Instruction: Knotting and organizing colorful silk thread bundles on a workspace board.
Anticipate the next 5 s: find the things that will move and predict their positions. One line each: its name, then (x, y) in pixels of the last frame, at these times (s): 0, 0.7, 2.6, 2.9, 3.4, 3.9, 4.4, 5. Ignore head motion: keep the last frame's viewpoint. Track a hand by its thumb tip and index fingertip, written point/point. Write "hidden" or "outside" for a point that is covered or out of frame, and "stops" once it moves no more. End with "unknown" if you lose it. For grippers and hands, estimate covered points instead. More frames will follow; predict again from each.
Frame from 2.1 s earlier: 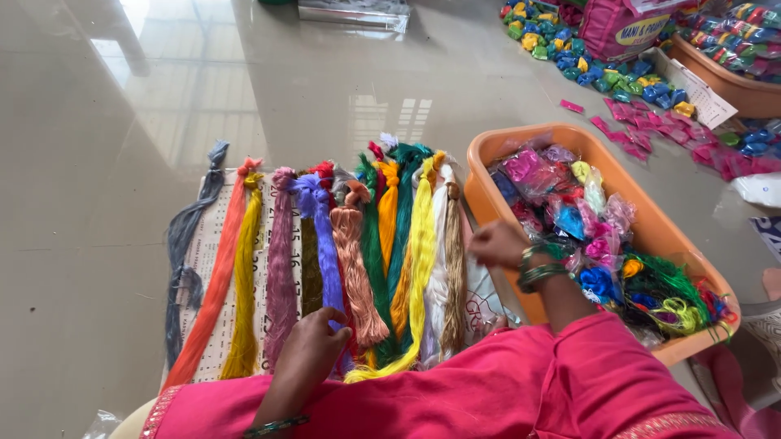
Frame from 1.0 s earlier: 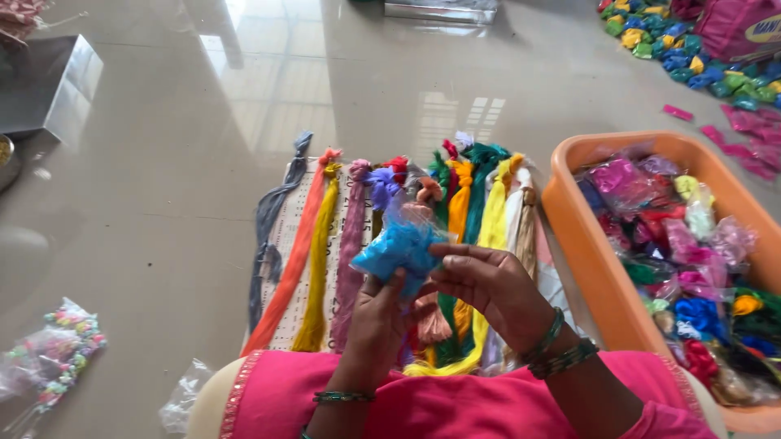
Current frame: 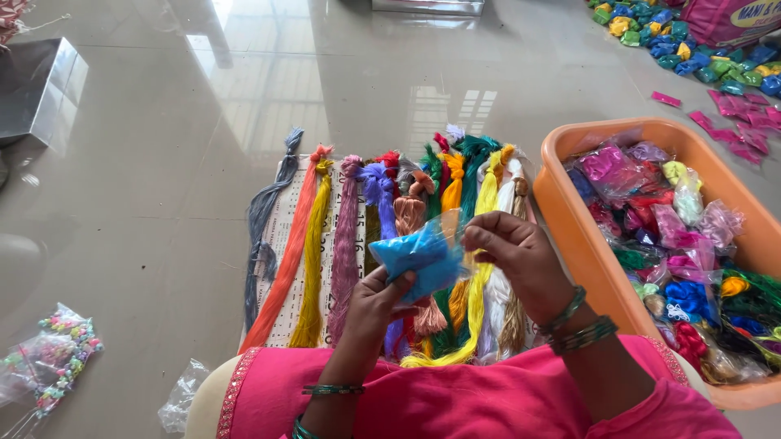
turquoise blue silk thread bundle: (417, 260) (421, 272) (491, 265) (466, 277) (461, 249) (410, 292) (428, 268) (444, 275)
small clear plastic bag: (425, 255) (429, 267) (203, 361) stops
left hand: (408, 273)/(414, 266) (402, 274)/(419, 274) (106, 419)/(78, 394) (438, 323)/(408, 250) (442, 294)/(448, 268) (404, 253)/(431, 250) (391, 253)/(417, 245) (418, 281)/(432, 280)
right hand: (476, 233)/(467, 231) (450, 268)/(443, 268) (485, 228)/(468, 229) (469, 231)/(445, 225) (505, 204)/(502, 196) (457, 261)/(447, 259) (452, 260)/(438, 260) (475, 233)/(469, 257)

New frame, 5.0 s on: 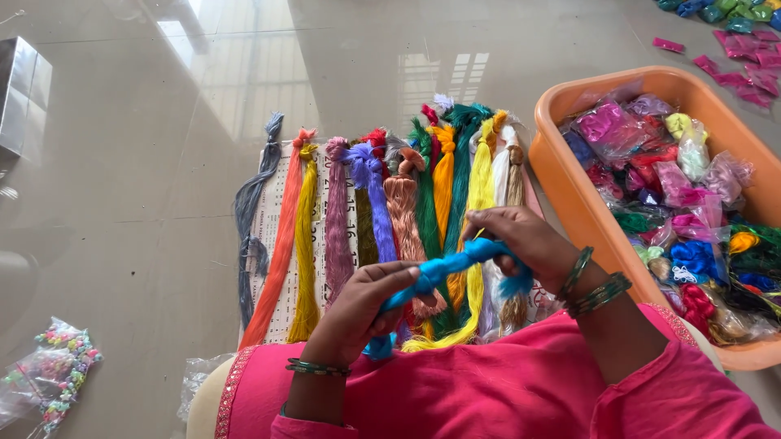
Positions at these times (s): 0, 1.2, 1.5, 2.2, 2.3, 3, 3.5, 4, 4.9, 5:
turquoise blue silk thread bundle: (442, 267) (423, 284) (412, 252) (417, 274) (416, 280) (401, 276) (399, 281) (416, 273) (416, 269) (412, 267)
left hand: (414, 276)/(430, 273) (399, 250)/(423, 246) (419, 263)/(400, 239) (397, 260)/(391, 242) (404, 263)/(391, 245) (396, 258)/(379, 242) (402, 262)/(380, 245) (391, 255)/(384, 238) (395, 257)/(402, 257) (391, 252)/(399, 252)
right hand: (472, 217)/(468, 244) (427, 252)/(427, 239) (428, 255)/(422, 240) (434, 252)/(420, 245) (430, 260)/(416, 251) (436, 254)/(418, 233) (412, 275)/(409, 255) (444, 239)/(431, 241) (441, 246)/(432, 243) (438, 248)/(429, 249)

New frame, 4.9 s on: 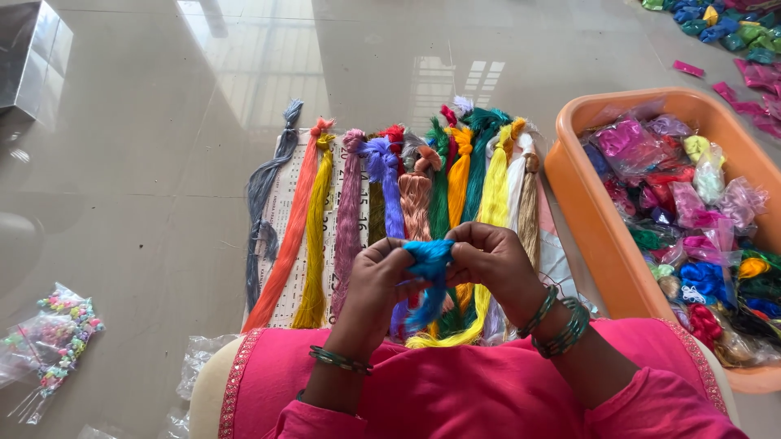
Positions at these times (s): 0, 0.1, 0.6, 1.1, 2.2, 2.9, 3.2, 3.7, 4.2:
turquoise blue silk thread bundle: (430, 266) (426, 263) (423, 268) (415, 265) (397, 249) (410, 256) (424, 274) (421, 263) (419, 253)
left hand: (409, 253)/(416, 253) (406, 246)/(414, 247) (414, 253)/(416, 260) (395, 243)/(397, 251) (386, 238)/(390, 231) (397, 241)/(399, 241) (404, 244)/(406, 242) (393, 233)/(399, 228) (423, 252)/(425, 245)
right hand: (456, 245)/(447, 242) (453, 247)/(443, 247) (435, 277)/(414, 238) (435, 263)/(429, 243) (449, 261)/(439, 227) (453, 246)/(439, 227) (444, 272)/(430, 252) (463, 233)/(442, 247) (450, 256)/(433, 233)

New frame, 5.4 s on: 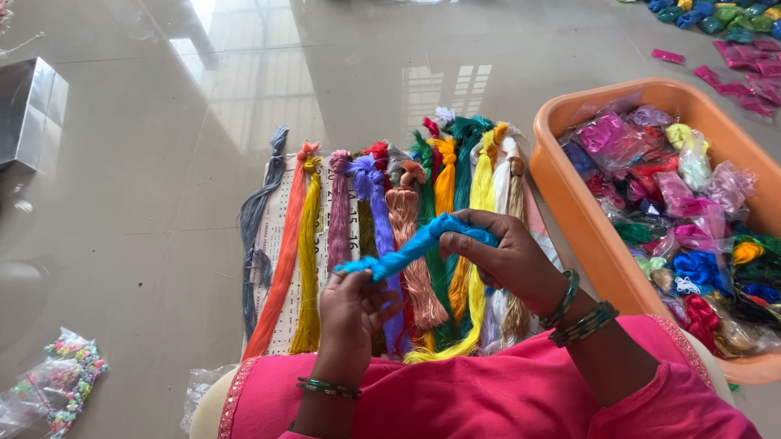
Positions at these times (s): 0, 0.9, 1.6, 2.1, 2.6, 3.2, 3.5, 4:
turquoise blue silk thread bundle: (412, 248) (522, 272) (495, 397) (551, 306) (565, 327) (581, 416) (544, 404) (566, 426)
left hand: (359, 269)/(362, 264) (320, 289)/(325, 293) (499, 358)/(431, 228) (432, 395)/(442, 393) (373, 438)/(389, 419) (373, 431)/(383, 429) (370, 436)/(379, 433) outside/(419, 435)
right hand: (453, 241)/(440, 234) (576, 224)/(531, 194) (557, 408)/(471, 347) outside outside outside/(773, 384) outside outside

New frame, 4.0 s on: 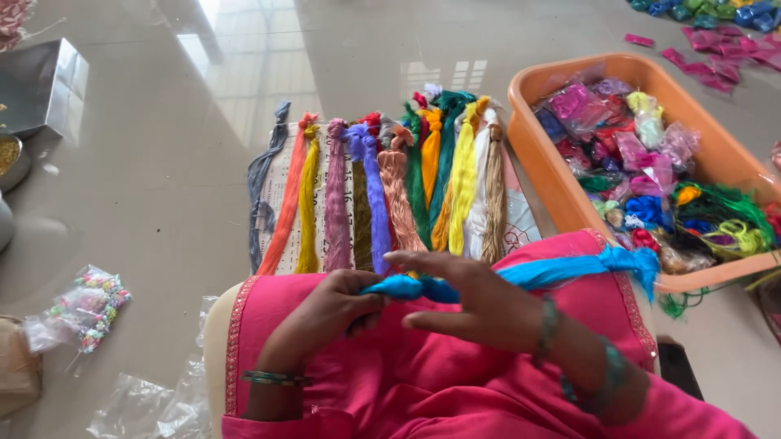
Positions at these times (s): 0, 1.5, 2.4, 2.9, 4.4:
turquoise blue silk thread bundle: (506, 276) (441, 269) (447, 266) (452, 277) (482, 268)
left hand: (383, 298)/(397, 290) (390, 268)/(405, 279) (419, 262)/(435, 255) (432, 273)/(435, 242) (363, 246)/(369, 216)
right hand: (410, 319)/(392, 258) (432, 286)/(422, 276) (440, 273)/(438, 293) (439, 294)/(423, 280) (620, 264)/(609, 243)

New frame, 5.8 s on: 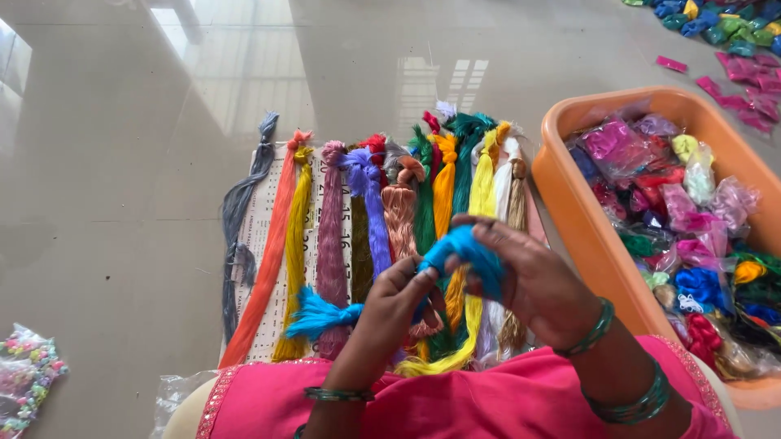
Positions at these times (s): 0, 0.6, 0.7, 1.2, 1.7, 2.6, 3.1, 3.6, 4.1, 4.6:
turquoise blue silk thread bundle: (437, 262) (417, 281) (422, 283) (433, 294) (431, 294) (406, 311) (402, 313) (414, 297) (404, 297) (404, 300)
left hand: (431, 274)/(438, 273) (412, 273)/(438, 281) (415, 275)/(430, 290) (417, 286)/(433, 319) (415, 278)/(444, 317) (392, 261)/(440, 291) (402, 269)/(432, 299) (413, 274)/(439, 297) (294, 255)/(309, 243) (332, 256)/(338, 239)
right hand: (478, 233)/(451, 230) (448, 300)/(433, 316) (431, 295)/(406, 306) (482, 237)/(458, 236) (501, 227)/(477, 226) (464, 254)/(451, 250) (423, 291)/(422, 262) (430, 284)/(431, 265) (466, 248)/(465, 229) (439, 268)/(439, 243)

